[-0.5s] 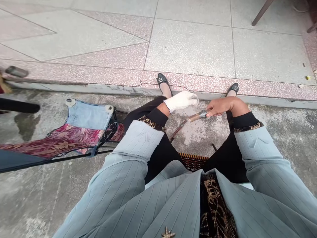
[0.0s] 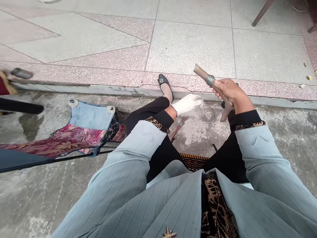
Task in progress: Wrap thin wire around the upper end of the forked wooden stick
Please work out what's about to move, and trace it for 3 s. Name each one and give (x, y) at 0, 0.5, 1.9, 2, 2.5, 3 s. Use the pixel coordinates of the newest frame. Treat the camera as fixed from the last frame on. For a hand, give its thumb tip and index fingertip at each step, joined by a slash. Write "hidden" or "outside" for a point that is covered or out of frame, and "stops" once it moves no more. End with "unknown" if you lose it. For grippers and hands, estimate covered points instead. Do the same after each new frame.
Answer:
forked wooden stick: (216, 87) (212, 103) (212, 110) (212, 109) (218, 85) (216, 107)
thin metal wire: (210, 81) (206, 103) (206, 113) (206, 112) (212, 78) (209, 109)
left hand: (205, 103)/(202, 107) (197, 100)/(196, 103) (196, 101)/(196, 105) (197, 101)/(196, 105) (202, 102)/(200, 106) (196, 98)/(196, 101)
right hand: (211, 78)/(214, 89) (210, 105)/(213, 108) (208, 115)/(217, 114) (208, 113)/(217, 113) (210, 77)/(215, 85) (215, 108)/(216, 112)

